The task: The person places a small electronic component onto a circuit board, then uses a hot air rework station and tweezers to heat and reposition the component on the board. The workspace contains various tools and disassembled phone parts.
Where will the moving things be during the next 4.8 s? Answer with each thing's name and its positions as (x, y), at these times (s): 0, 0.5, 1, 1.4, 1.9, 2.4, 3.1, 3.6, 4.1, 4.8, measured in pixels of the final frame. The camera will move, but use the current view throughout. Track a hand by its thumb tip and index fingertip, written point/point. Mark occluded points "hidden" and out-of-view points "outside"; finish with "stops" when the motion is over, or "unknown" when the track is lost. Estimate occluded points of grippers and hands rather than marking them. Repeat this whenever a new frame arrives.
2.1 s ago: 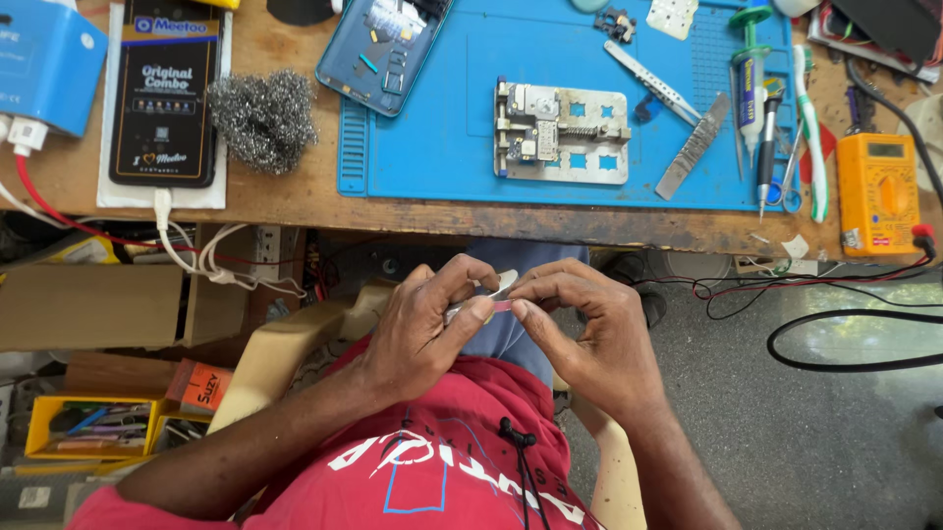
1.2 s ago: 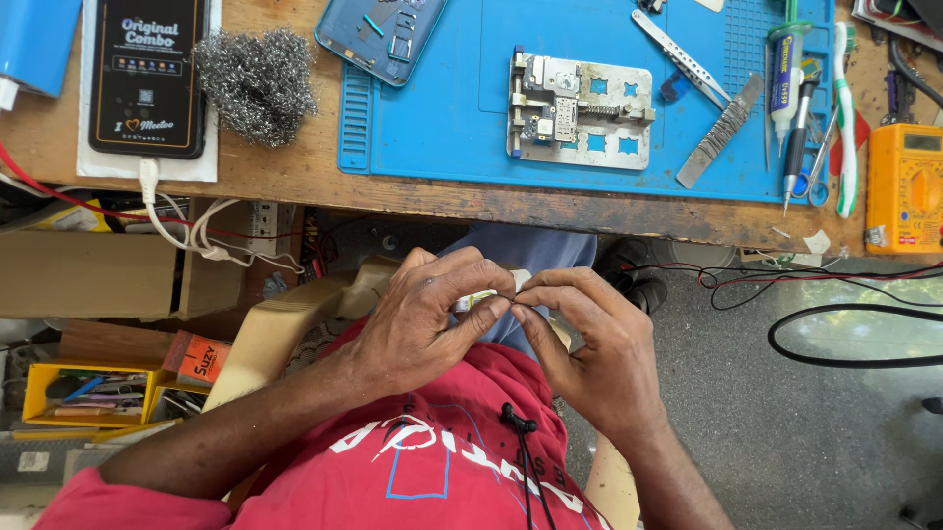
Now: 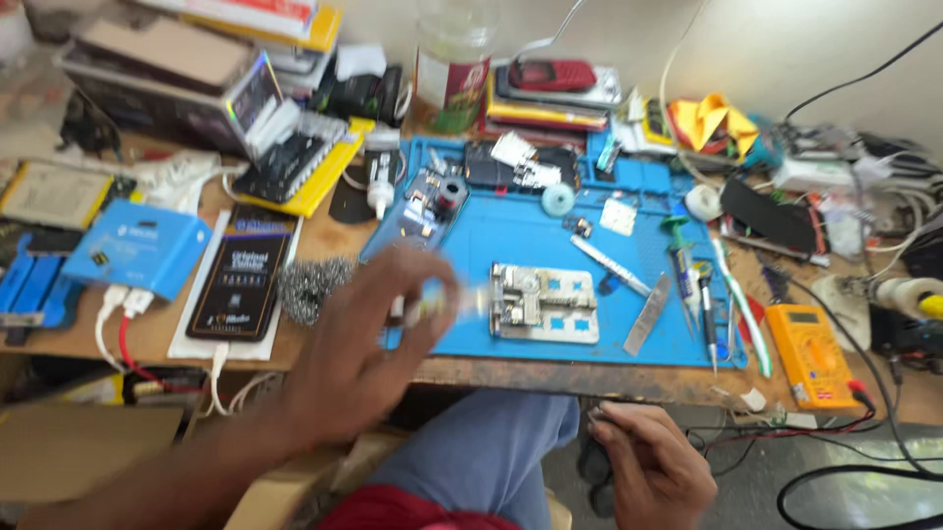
silver foil tape roll: (438, 305) (431, 95) (390, 61) stops
small piece of foil tape: (595, 414) (616, 310) (535, 231) (512, 235) (514, 238) (519, 233) (500, 229) (502, 232) (503, 239) (515, 264)
left hand: (432, 317)/(436, 291) (424, 95)/(434, 80) (462, 261)/(494, 242) (471, 263)/(498, 238) (489, 272)/(514, 243) (488, 270)/(513, 238) (481, 237)/(488, 211) (489, 241)/(489, 226) (493, 242)/(509, 234) (500, 258)/(506, 255)
right hand: (606, 425)/(615, 407) (629, 320)/(629, 301) (539, 229)/(529, 220) (525, 235)/(512, 224) (524, 234)/(515, 226) (548, 251)/(530, 232) (515, 235)/(524, 230) (514, 225)/(527, 220) (515, 251)/(514, 232) (532, 268)/(527, 262)

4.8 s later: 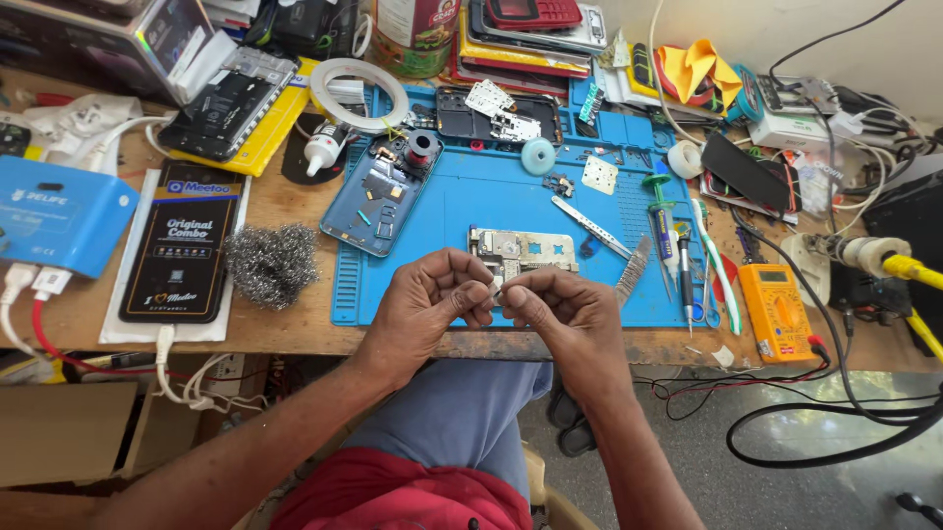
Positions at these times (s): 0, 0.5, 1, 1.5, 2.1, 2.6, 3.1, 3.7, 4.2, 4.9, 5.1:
small piece of foil tape: (497, 290) (499, 285) (498, 286) (495, 280) (489, 287) (487, 277) (503, 304) (509, 258) (499, 256) stops
left hand: (482, 286)/(487, 281) (488, 287)/(493, 283) (487, 287)/(491, 283) (492, 289)/(484, 279) (480, 283)/(488, 282) (474, 273)/(483, 272) (478, 321)/(499, 305) (468, 281)/(486, 264) (467, 279)/(493, 258) (465, 284)/(500, 260) (465, 284)/(499, 262)
right hand: (513, 294)/(508, 288) (509, 292)/(503, 289) (508, 290)/(502, 289) (504, 288)/(499, 289) (499, 291)/(498, 290) (523, 333)/(517, 324) (520, 305)/(511, 309) (516, 250)/(521, 248) (508, 255)/(513, 250) stops

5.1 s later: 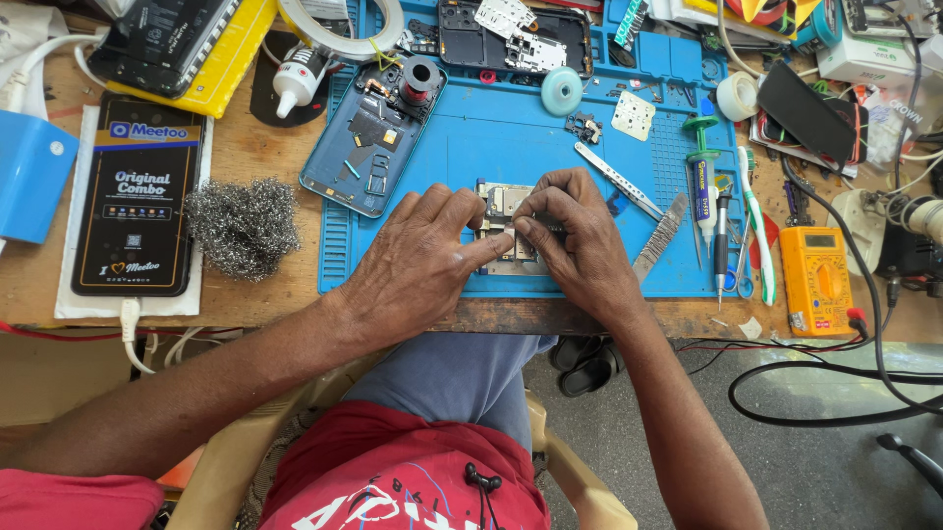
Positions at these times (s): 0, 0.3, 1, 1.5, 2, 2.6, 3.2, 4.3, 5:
small piece of foil tape: (510, 233) (511, 232) (512, 237) (505, 241) (503, 247) (515, 249) (499, 256) stops
flux syringe with green plunger: (703, 175) (703, 175) (703, 175) (703, 175) (703, 175) (703, 175) (703, 175) (703, 175) (739, 191)
left hand: (469, 263)/(510, 238) (468, 268)/(508, 235) (472, 254)/(510, 232) (484, 237)/(495, 232) (463, 233)/(487, 226) (464, 241)/(515, 230) (459, 234)/(505, 234) (450, 301)/(465, 173) (453, 310)/(457, 218)
right hand: (516, 228)/(522, 216) (524, 225)/(524, 208) (570, 254)/(536, 219) (537, 286)/(510, 240) (545, 282)/(520, 228) (588, 277)/(574, 236) (587, 291)/(574, 255) (740, 272)/(760, 246) (719, 176)/(747, 182)

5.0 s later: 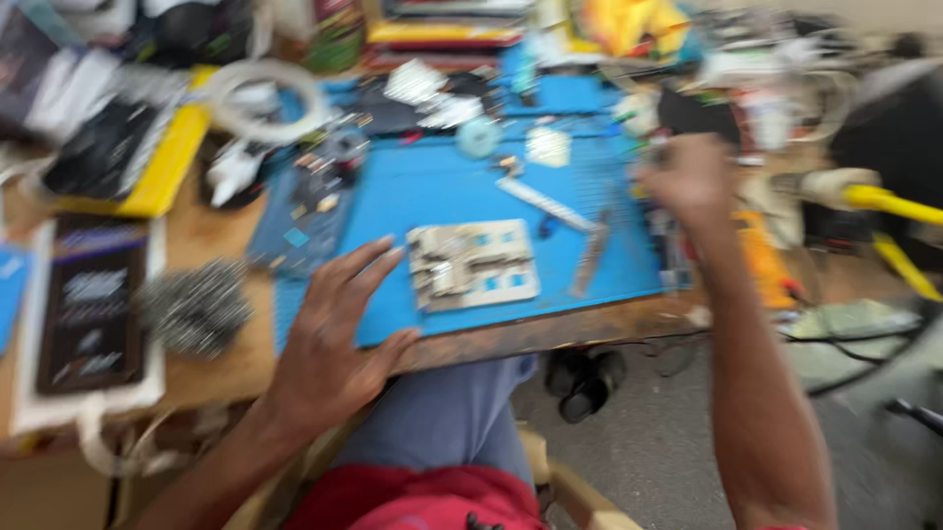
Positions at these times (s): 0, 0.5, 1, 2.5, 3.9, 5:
flux syringe with green plunger: (648, 184) (556, 230) (509, 253) (493, 253) (515, 259) (655, 215)
right hand: (631, 174)/(656, 175) (538, 240)/(689, 169) (510, 275)/(595, 220) (487, 274)/(555, 224) (501, 277)/(574, 231) outside

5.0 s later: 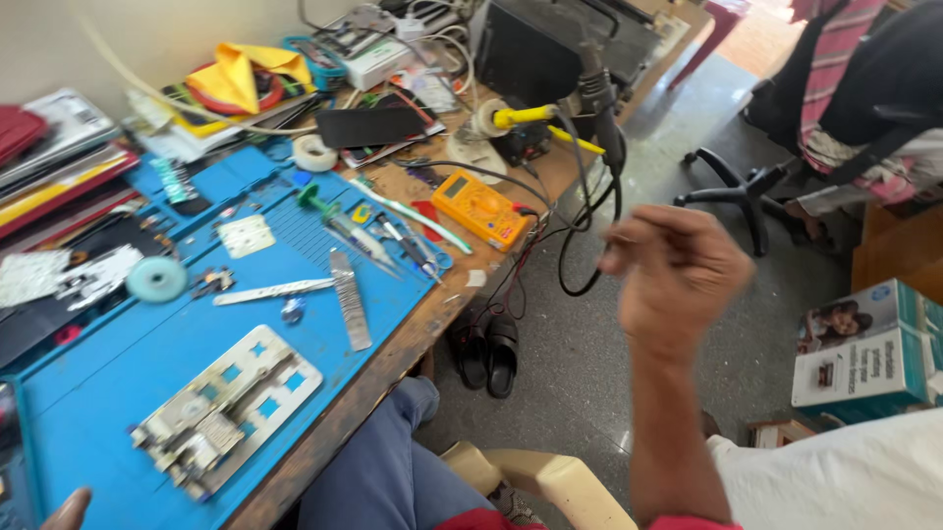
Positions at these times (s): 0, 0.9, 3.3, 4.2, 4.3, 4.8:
black hot air gun handpiece: (595, 91) (595, 91) hidden (74, 97) (91, 124) (116, 186)
right hand: (632, 220)/(641, 211) (648, 42)/(650, 59) (569, 227)/(587, 187) (243, 418)/(161, 346) (246, 412)/(170, 338) (218, 314)/(203, 269)

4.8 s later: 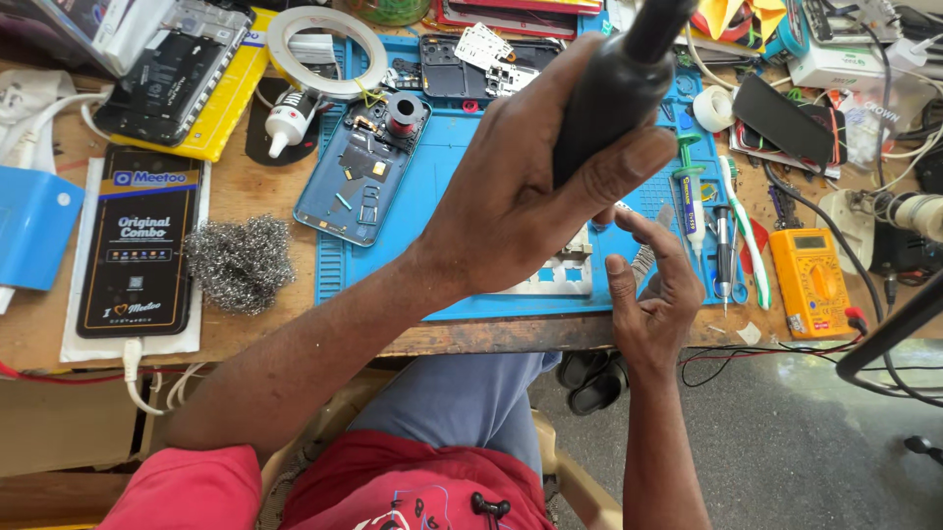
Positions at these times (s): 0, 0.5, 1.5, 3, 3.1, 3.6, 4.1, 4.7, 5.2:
black hot air gun handpiece: (607, 103) (615, 138) (624, 132) (626, 132) (616, 123) stops
left hand: (651, 162)/(633, 127) (641, 190)/(620, 140) (657, 186)/(617, 143) (662, 188)/(615, 128) (652, 180)/(613, 134) (635, 185)/(610, 128) (629, 194)/(608, 105) (646, 181)/(611, 139) (652, 181)/(607, 126)
right hand: (606, 253)/(630, 217) (594, 261)/(625, 228) (590, 260)/(619, 228) (583, 261)/(611, 227) (582, 261)/(610, 226) stops

